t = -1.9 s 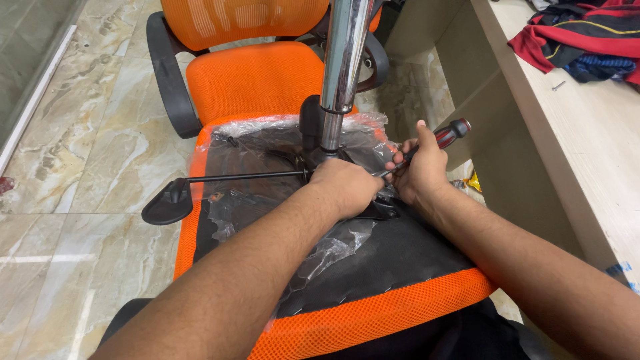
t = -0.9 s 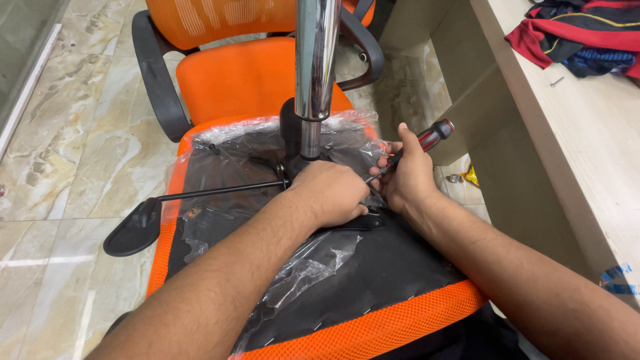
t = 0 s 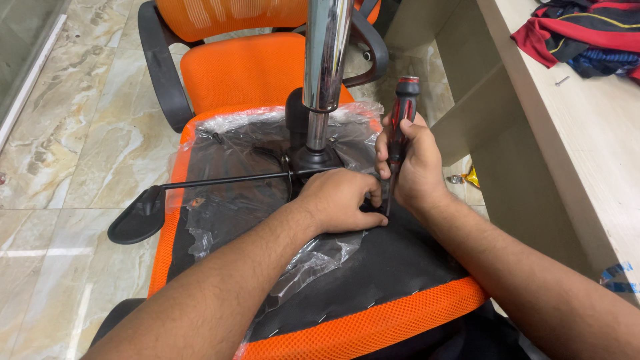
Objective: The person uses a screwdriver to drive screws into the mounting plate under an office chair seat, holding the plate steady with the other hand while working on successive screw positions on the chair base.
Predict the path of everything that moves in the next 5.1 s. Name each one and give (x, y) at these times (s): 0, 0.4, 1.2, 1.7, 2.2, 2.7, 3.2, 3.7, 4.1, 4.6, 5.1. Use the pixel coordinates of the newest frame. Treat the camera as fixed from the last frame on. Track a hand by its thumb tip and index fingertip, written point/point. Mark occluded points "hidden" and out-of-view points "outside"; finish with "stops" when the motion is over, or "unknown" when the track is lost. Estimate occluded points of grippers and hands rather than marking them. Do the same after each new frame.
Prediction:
red and black screwdriver: (398, 140) (379, 139) (391, 142) (399, 141) (407, 140) stops
right hand: (409, 122)/(391, 122) (382, 132)/(370, 126) (406, 118)/(382, 121) (417, 115)/(388, 118) (411, 114)/(411, 115) (416, 111)/(410, 110) (421, 105)/(414, 109) (419, 114)/(415, 117) (446, 107)/(400, 115) (427, 111)/(419, 120) (434, 112)/(408, 120)

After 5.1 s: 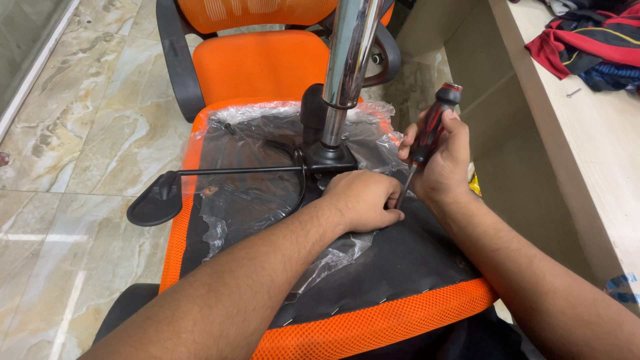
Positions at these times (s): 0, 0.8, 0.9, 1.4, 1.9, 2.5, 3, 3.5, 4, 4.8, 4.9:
right hand: (451, 112)/(424, 119) (439, 116)/(431, 118) (442, 112)/(434, 118) (454, 117)/(417, 115) (456, 107)/(418, 111) (442, 110)/(427, 120) (446, 109)/(419, 117) (456, 112)/(417, 117) (445, 106)/(426, 117) (447, 109)/(421, 117) (456, 106)/(417, 117)

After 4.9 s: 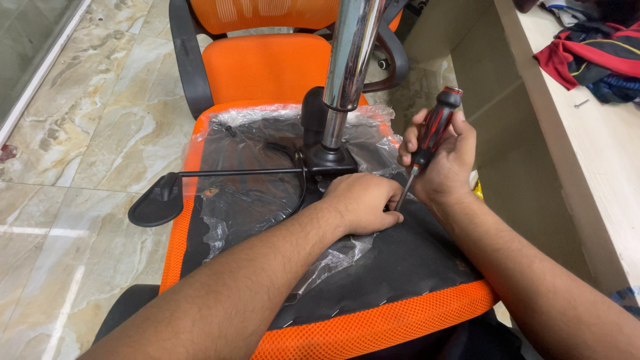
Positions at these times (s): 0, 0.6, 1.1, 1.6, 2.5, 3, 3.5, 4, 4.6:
left hand: (399, 222)/(386, 212) (399, 221)/(386, 213) (400, 221)/(389, 212) (399, 221)/(392, 207) (396, 221)/(394, 207) (387, 219)/(392, 209) (386, 219)/(390, 211) (394, 221)/(388, 212) (395, 222)/(388, 214)
right hand: (460, 112)/(420, 121) (464, 109)/(424, 120) (470, 110)/(422, 119) (462, 109)/(429, 123) (458, 112)/(417, 118) (463, 110)/(426, 116) (453, 107)/(420, 118) (442, 113)/(428, 115) (453, 105)/(421, 115)

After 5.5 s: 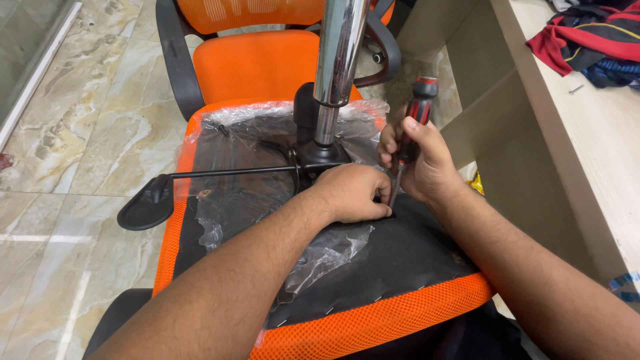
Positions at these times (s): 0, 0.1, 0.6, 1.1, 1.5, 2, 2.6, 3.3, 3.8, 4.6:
right hand: (414, 116)/(397, 124) (432, 106)/(397, 118) (449, 105)/(397, 121) (440, 108)/(402, 119) (426, 115)/(403, 122) (429, 111)/(405, 125) (454, 111)/(395, 126) (423, 124)/(400, 133) (424, 122)/(403, 134) (408, 128)/(396, 139)

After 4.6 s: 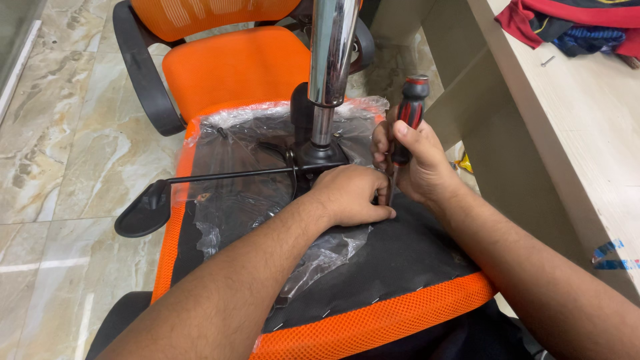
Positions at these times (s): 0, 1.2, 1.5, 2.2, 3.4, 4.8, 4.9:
right hand: (405, 124)/(394, 135) (438, 100)/(387, 117) (418, 116)/(392, 116) (431, 97)/(391, 122) (446, 102)/(393, 109) (444, 98)/(390, 118) (447, 97)/(391, 120)

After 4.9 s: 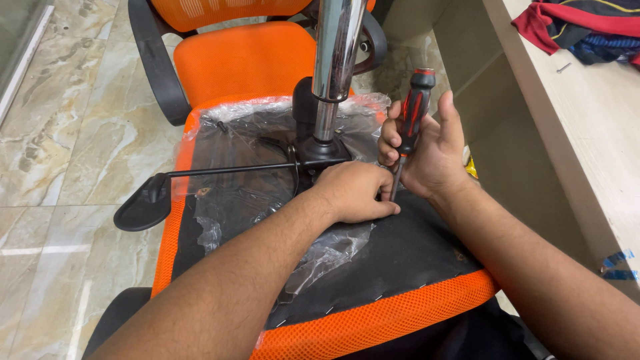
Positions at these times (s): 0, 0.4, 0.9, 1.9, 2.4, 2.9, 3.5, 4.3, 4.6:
right hand: (456, 93)/(397, 115) (435, 104)/(405, 121) (438, 103)/(402, 118) (435, 108)/(395, 115) (439, 101)/(403, 120) (416, 108)/(402, 126) (440, 95)/(400, 124) (438, 101)/(407, 126) (453, 93)/(400, 124)

